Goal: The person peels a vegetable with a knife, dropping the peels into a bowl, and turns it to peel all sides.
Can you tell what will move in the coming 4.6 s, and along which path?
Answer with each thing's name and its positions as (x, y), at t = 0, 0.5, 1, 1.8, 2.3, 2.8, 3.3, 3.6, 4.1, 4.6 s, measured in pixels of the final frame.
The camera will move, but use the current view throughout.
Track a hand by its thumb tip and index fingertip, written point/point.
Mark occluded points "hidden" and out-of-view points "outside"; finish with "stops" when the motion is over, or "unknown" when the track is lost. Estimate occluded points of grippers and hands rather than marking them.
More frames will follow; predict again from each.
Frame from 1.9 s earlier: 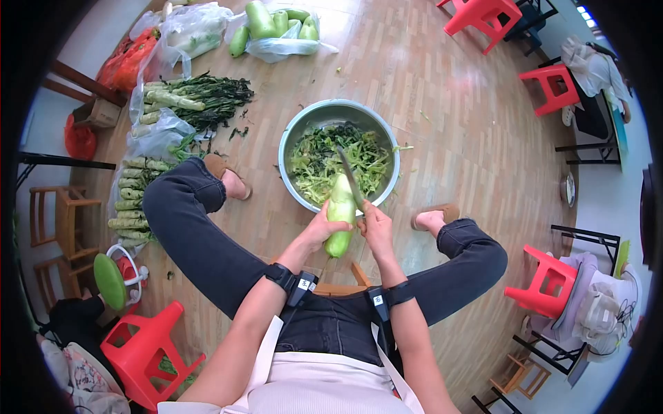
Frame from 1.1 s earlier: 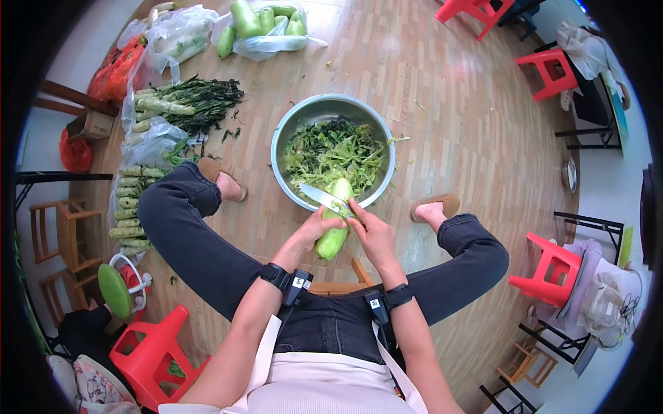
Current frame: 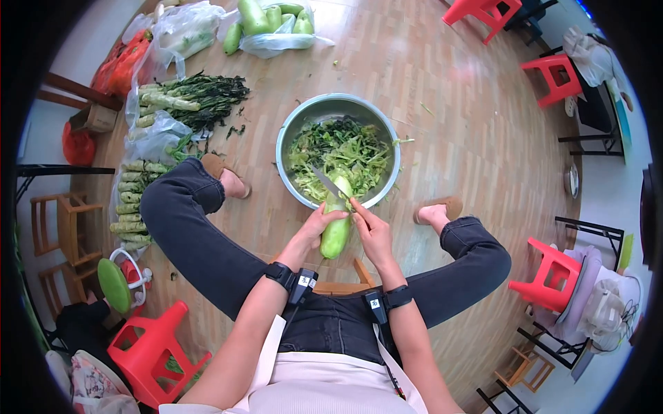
kitchen knife: (334, 187) (333, 199) (329, 194) (328, 189) (326, 193) (349, 176) (332, 188) (330, 189) (329, 188) (332, 180)
right hand: (356, 216)/(356, 200) (358, 222)/(357, 205) (352, 218)/(353, 200) (351, 216)/(353, 198) (349, 216)/(351, 198) (362, 202)/(353, 197) (355, 216)/(359, 197) (354, 218)/(357, 200) (353, 216)/(356, 199) (351, 208)/(354, 194)

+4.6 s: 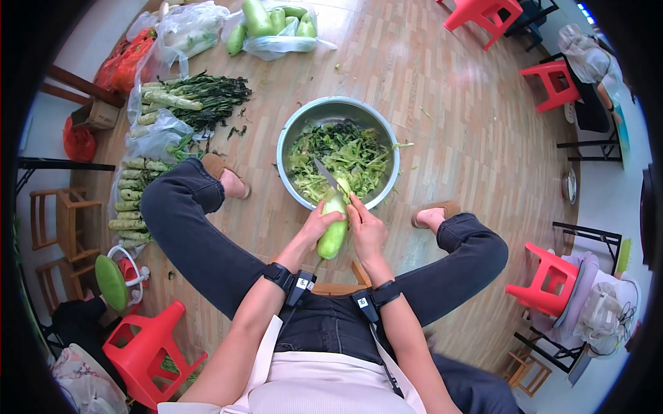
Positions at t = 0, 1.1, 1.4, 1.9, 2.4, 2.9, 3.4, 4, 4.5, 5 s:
kitchen knife: (333, 181) (329, 189) (330, 187) (349, 184) (329, 190) (323, 193) (320, 196) (324, 196) (338, 185) (342, 197)
left hand: (342, 216)/(338, 199) (341, 216)/(341, 205) (343, 218)/(342, 206) (342, 216)/(340, 205) (339, 212)/(335, 201) (334, 212)/(334, 204) (331, 212)/(333, 210) (337, 217)/(339, 214) (338, 217)/(334, 205) (340, 218)/(334, 205)
right hand: (350, 209)/(354, 195) (352, 216)/(354, 197) (352, 213)/(353, 197) (361, 205)/(353, 203) (349, 216)/(351, 199) (344, 219)/(346, 204) (342, 221)/(344, 206) (346, 220)/(347, 205) (354, 206)/(347, 200) (352, 210)/(352, 202)

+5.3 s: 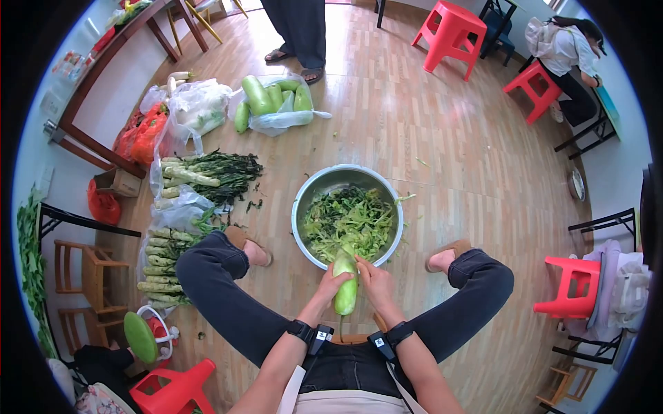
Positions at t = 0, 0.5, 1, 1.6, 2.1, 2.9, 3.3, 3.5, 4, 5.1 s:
kitchen knife: (350, 255) (367, 235) (334, 256) (333, 257) (354, 249) (332, 252) (334, 252) (333, 250) (337, 247) (372, 238)
left hand: (351, 275)/(346, 263) (351, 276)/(349, 263) (346, 268)/(347, 263) (346, 268)/(347, 263) (348, 268)/(346, 261) (336, 262)/(345, 263) (339, 264)/(347, 264) (339, 264)/(345, 265) (341, 262)/(348, 264) (333, 259)/(351, 263)
right hand: (359, 268)/(361, 257) (376, 257)/(371, 252) (357, 275)/(358, 260) (356, 274)/(357, 259) (365, 261)/(360, 262) (354, 273)/(354, 260) (354, 272)/(355, 258) (352, 270)/(354, 256) (355, 264)/(356, 256) (376, 256)/(382, 241)

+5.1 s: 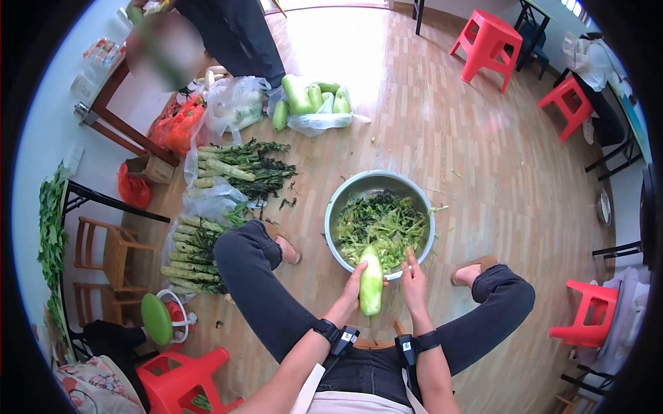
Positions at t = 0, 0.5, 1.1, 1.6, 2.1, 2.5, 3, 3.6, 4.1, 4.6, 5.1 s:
pale green gourd: (371, 280) (371, 281) (375, 283) (373, 282) (372, 282) (380, 293) (370, 280) stops
kitchen knife: (404, 246) (363, 263) (366, 259) (403, 242) (362, 262) (383, 241) (364, 257) (362, 258) (366, 252) (397, 240) (361, 258)
left hand: (365, 263)/(380, 269) (357, 263)/(377, 265) (367, 264)/(377, 269) (365, 262)/(383, 269) (361, 262)/(378, 267) (378, 270)/(389, 276) (363, 263)/(372, 267) (364, 263)/(375, 267) (368, 265)/(374, 264) (370, 264)/(377, 264) (363, 265)/(371, 264)
right hand: (407, 264)/(413, 250) (384, 286)/(386, 270) (385, 282)/(390, 264) (407, 266)/(404, 259) (383, 284)/(384, 268) (394, 270)/(398, 256) (384, 281)/(386, 264) (381, 281)/(384, 265) (380, 274)/(383, 263) (404, 266)/(396, 265) (379, 280)/(381, 265)

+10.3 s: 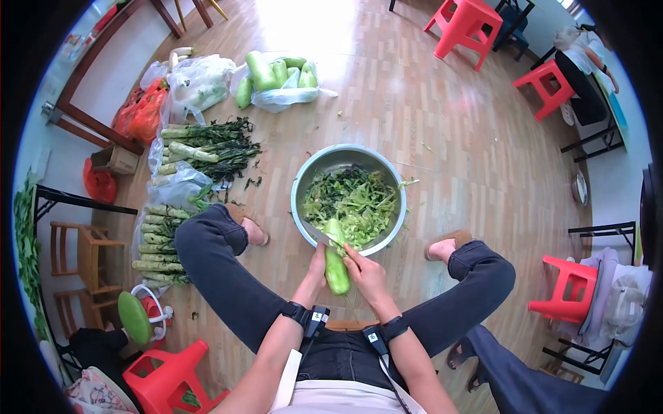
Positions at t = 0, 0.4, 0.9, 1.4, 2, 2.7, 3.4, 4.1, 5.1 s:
pale green gourd: (336, 259) (337, 259) (337, 259) (338, 261) (345, 264) (340, 263) (335, 260) (339, 263) (351, 271)
kitchen knife: (326, 237) (327, 236) (325, 235) (325, 241) (361, 217) (326, 239) (328, 235) (340, 232) (365, 226)
left hand: (322, 240)/(337, 243) (324, 236)/(341, 239) (329, 238)/(344, 243) (326, 240)/(340, 243) (336, 241)/(349, 248) (330, 239)/(344, 243) (320, 236)/(339, 240) (330, 236)/(348, 247) (348, 247)/(358, 251)
right hand: (347, 261)/(347, 246) (348, 262)/(349, 246) (350, 257)/(351, 243) (345, 261)/(347, 244) (368, 243)/(367, 235) (348, 260)/(350, 242) (350, 260)/(351, 244) (351, 251)/(355, 236) (370, 240)/(371, 227)

